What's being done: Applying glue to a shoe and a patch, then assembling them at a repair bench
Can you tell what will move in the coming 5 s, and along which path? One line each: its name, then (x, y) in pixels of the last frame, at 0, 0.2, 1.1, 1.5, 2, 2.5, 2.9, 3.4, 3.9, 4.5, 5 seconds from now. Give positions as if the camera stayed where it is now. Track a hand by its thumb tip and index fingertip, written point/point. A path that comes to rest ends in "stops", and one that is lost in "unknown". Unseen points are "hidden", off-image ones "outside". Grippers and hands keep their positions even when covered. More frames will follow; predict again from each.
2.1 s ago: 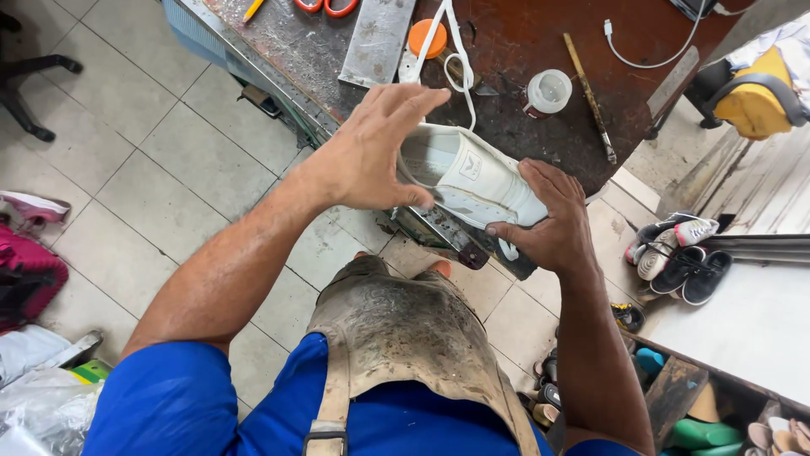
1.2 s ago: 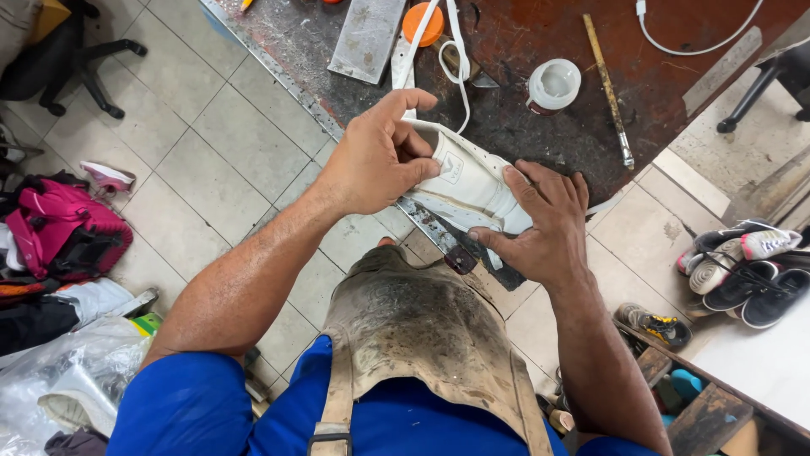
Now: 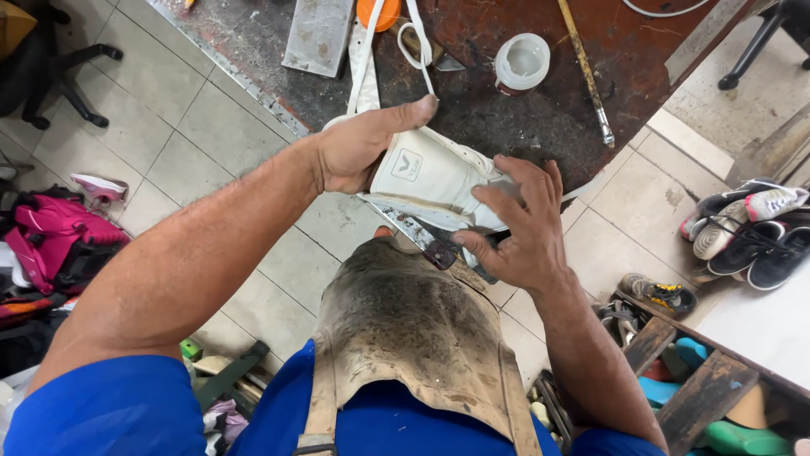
white sneaker with loose laces: (428, 180) (428, 174) (426, 164) (427, 171) (424, 173) (408, 195) (402, 199) (403, 200) (388, 198) (389, 201) (397, 197)
left hand: (434, 108)/(452, 153) (424, 115)/(450, 149) (424, 142)/(451, 163) (429, 143)/(452, 168) (429, 140)/(448, 170) (405, 198)/(425, 189) (405, 200)/(428, 184) (410, 185)/(425, 191) (410, 191)/(435, 197) (408, 198)/(433, 191) (421, 183)/(438, 178)
right hand: (453, 235)/(478, 191) (440, 237)/(476, 173) (428, 260)/(472, 165) (451, 248)/(463, 198) (484, 202)/(492, 195) (435, 220)/(477, 196) (432, 228)/(474, 204) (447, 183)/(469, 191) (439, 185)/(463, 190) (437, 186)/(463, 193) (433, 194)/(461, 187)

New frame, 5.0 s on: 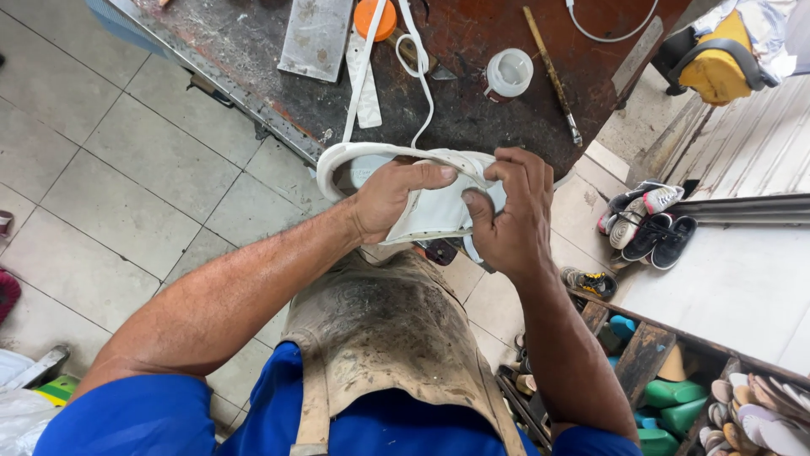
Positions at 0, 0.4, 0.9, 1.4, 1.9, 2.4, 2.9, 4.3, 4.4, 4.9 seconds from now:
white sneaker with loose laces: (427, 195) (426, 191) (425, 176) (427, 172) (425, 173) (424, 174) (421, 171) (403, 221) (409, 224) (422, 214)
left hand: (452, 179)/(462, 176) (459, 159)/(467, 170) (456, 157)/(463, 165) (459, 148)/(464, 157) (445, 132)/(452, 152) (439, 139)/(444, 150) (449, 148)/(454, 156) (375, 189)/(385, 115) (397, 177)/(412, 108) (433, 158)/(465, 102)
right hand: (465, 189)/(488, 182) (459, 192)/(484, 170) (458, 189)/(479, 154) (458, 197)/(482, 149) (467, 161)/(481, 153) (460, 158)/(478, 155) (459, 169)/(478, 157) (461, 173)/(478, 155) (459, 175)/(480, 145) (452, 177)/(484, 138)

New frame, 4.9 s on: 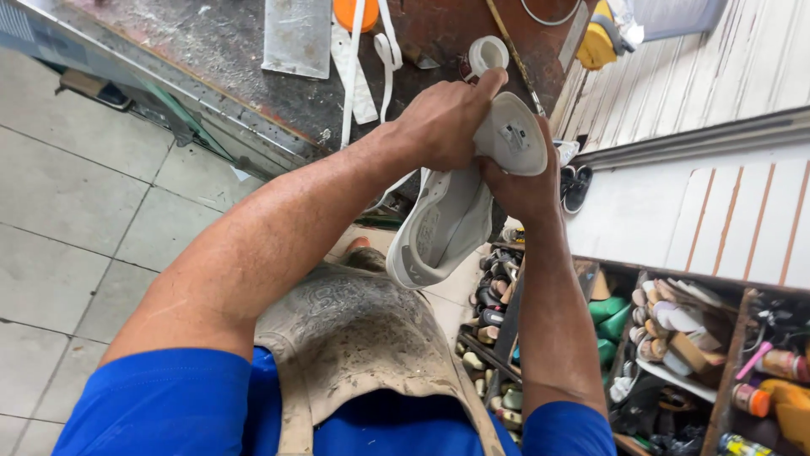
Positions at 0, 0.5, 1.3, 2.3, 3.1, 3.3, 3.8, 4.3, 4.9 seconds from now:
white sneaker with loose laces: (458, 200) (463, 199) (473, 213) (478, 212) (487, 210) (490, 208) (487, 204) (481, 206) (469, 207)
wooden-handled glue brush: (515, 56) (515, 56) (515, 56) (515, 56) (616, 74) (567, 53) (572, 37) (665, 83) (584, 202)
left hand: (463, 146)/(494, 91) (474, 145)/(500, 92) (471, 172)/(491, 110) (474, 162)/(489, 137) (509, 148)/(497, 151) (510, 146)/(505, 143) (511, 141)/(504, 143) (504, 148)/(496, 143) (499, 141)/(503, 138)
right hand: (484, 162)/(511, 123) (494, 156)/(509, 129) (500, 182)/(512, 146) (543, 152)/(548, 128) (592, 79)/(596, 69) (556, 57)/(554, 49) (553, 42)/(553, 37) (686, 61)/(674, 73) (525, 189)/(539, 189)

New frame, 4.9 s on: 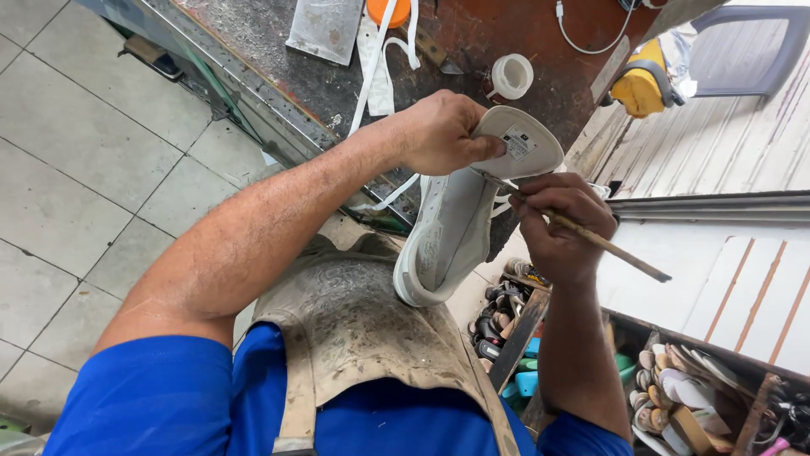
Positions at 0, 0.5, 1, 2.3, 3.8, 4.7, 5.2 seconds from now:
wooden-handled glue brush: (585, 232) (554, 229) (565, 240) (550, 225) (551, 248) (548, 107) (548, 107)
left hand: (497, 146)/(504, 145) (499, 145)/(502, 147) (500, 143)/(500, 147) (498, 143)/(500, 149) (498, 141)/(500, 149) (500, 148)/(496, 156) (485, 169)/(488, 154)
right hand: (517, 200)/(530, 202) (512, 198)/(510, 208) (520, 207)/(513, 222) (506, 194)/(518, 198) (514, 212)/(510, 233) (527, 194)/(582, 134) (485, 180)/(548, 117)

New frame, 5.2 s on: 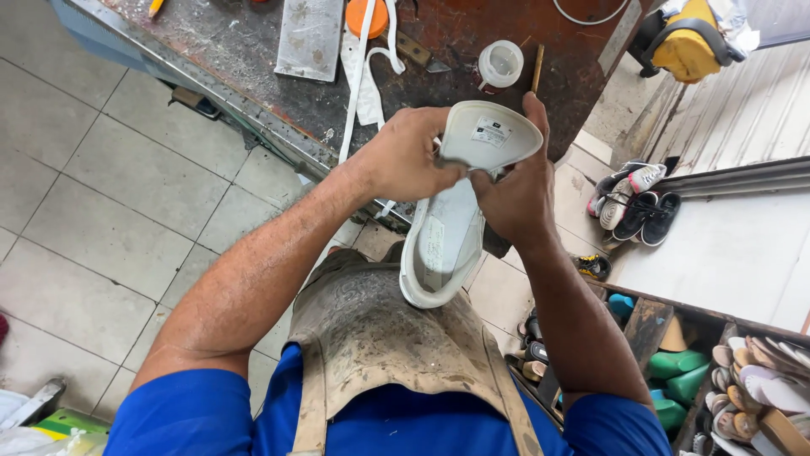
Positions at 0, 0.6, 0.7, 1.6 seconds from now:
white sneaker with loose laces: (452, 210) (454, 211) (452, 210) (427, 173)
left hand: (465, 161)/(468, 146) (451, 157)/(452, 142) (450, 156)/(455, 141) (381, 118)/(412, 136)
right hand: (476, 172)/(530, 98) (468, 154)/(513, 112) (463, 156)/(508, 117) (464, 226)/(519, 157)

